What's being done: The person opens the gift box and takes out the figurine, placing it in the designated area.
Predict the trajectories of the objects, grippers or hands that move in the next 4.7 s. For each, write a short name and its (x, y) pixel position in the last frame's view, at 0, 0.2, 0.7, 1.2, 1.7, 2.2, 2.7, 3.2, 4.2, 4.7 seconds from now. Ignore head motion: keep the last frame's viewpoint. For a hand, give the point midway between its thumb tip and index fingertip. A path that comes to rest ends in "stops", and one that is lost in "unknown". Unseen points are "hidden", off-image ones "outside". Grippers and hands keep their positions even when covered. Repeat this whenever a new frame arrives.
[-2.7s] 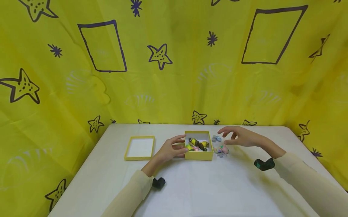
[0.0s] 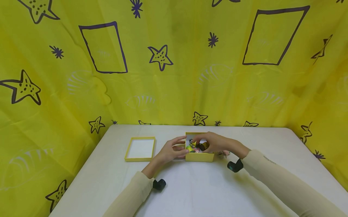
pink and red pig figurine: (197, 150) (197, 150) (197, 150) (197, 150) (197, 150) (197, 150) (198, 150) (198, 150) (200, 143) (201, 137)
right hand: (199, 149) (199, 151) (200, 152) (200, 154) (201, 153) (201, 153) (201, 153) (202, 152) (203, 144) (205, 140)

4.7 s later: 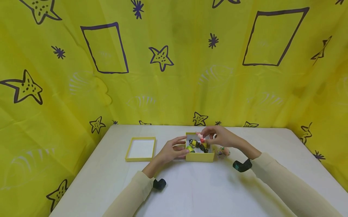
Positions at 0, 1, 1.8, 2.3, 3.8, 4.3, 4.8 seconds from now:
pink and red pig figurine: (201, 137) (208, 134) (224, 137) (229, 141) (232, 151) stops
right hand: (205, 140) (213, 137) (229, 140) (235, 144) (237, 153) stops

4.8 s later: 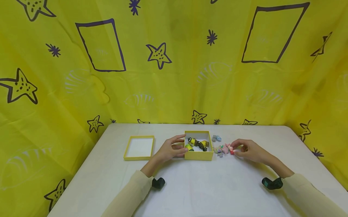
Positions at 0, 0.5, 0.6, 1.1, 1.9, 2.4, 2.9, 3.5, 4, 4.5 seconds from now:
right hand: (235, 151) (235, 151) (235, 151) (235, 150) (235, 144) (231, 138) (224, 133) (216, 132) (209, 135) (204, 140)

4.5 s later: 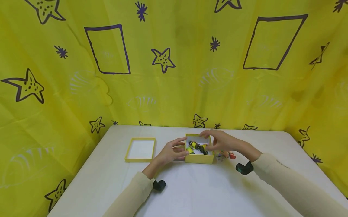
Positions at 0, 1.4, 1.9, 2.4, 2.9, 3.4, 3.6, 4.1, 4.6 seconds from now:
yellow and black toy truck: (204, 148) (204, 148) (204, 147) (204, 148) (203, 144) (202, 140) (202, 139) (203, 138) (210, 139)
right hand: (205, 143) (201, 149) (202, 150) (202, 150) (202, 145) (203, 141) (203, 140) (204, 138) (211, 140)

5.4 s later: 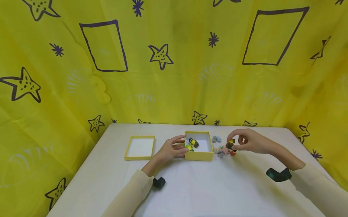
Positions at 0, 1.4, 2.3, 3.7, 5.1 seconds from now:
yellow and black toy truck: (231, 144) (247, 168) (246, 170) stops
right hand: (232, 146) (249, 169) (249, 171) (227, 143) (203, 138)

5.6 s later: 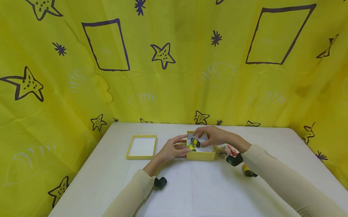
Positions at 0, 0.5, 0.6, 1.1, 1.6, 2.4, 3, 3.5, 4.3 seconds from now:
small yellow and black toy vehicle: (196, 143) (196, 143) (196, 143) (196, 142) (197, 143) (197, 139) (200, 136) (205, 137) (221, 141)
right hand: (200, 141) (198, 144) (197, 143) (196, 144) (197, 144) (199, 140) (201, 138) (207, 138) (224, 143)

